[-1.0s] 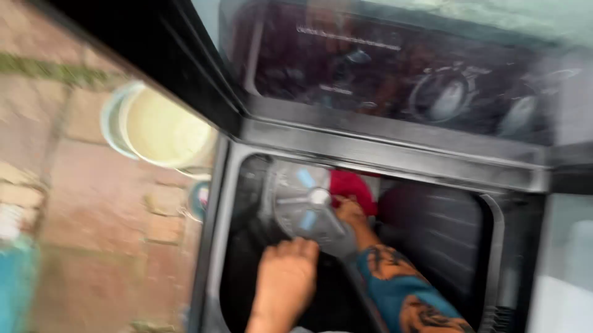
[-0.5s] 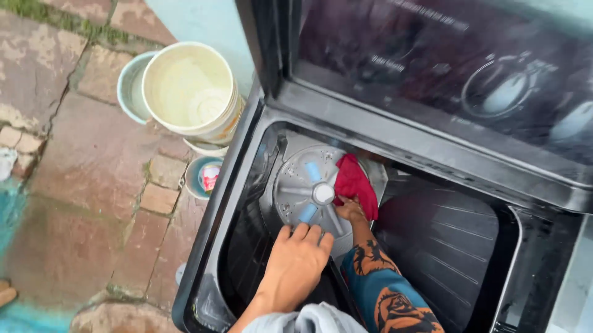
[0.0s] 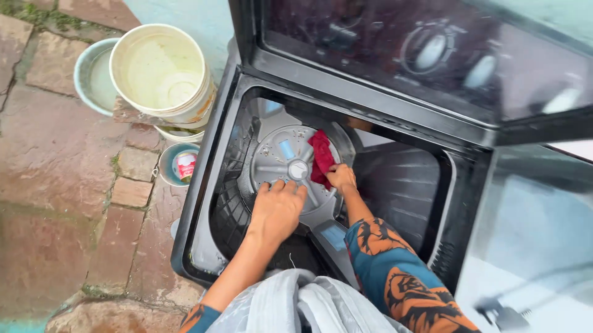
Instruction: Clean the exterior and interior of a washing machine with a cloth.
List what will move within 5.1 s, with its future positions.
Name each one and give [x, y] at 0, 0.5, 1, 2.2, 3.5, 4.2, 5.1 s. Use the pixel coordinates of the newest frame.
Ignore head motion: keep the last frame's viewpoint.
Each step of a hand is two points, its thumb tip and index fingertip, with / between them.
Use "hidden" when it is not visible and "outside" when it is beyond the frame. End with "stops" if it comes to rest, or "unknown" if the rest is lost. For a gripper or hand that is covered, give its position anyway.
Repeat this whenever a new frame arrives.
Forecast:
red cloth: [322, 158] [356, 181] [400, 276] outside outside outside [465, 147]
left hand: [290, 207]/[297, 194] [336, 217]/[341, 177] [451, 261]/[438, 250] outside outside outside outside
right hand: [325, 174]/[330, 168] [374, 200]/[375, 190] [458, 265]/[487, 238] outside outside outside [444, 144]/[481, 136]

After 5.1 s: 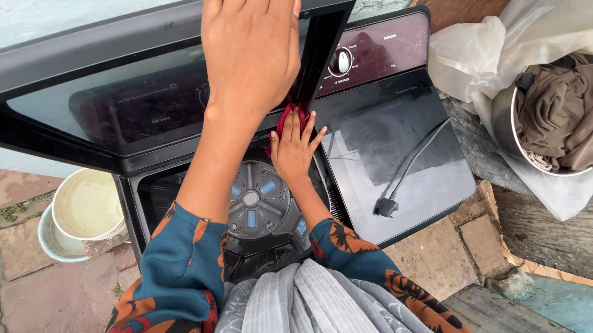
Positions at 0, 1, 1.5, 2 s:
red cloth: [289, 125] [300, 180] [288, 165] [270, 196]
left hand: [290, 5]/outside [290, 176]/[296, 169] [231, 173]/[243, 161] [253, 168]/[277, 170]
right hand: [274, 133]/[293, 111] [331, 121]/[329, 129] [374, 117]/[367, 113] [300, 166]/[291, 142]

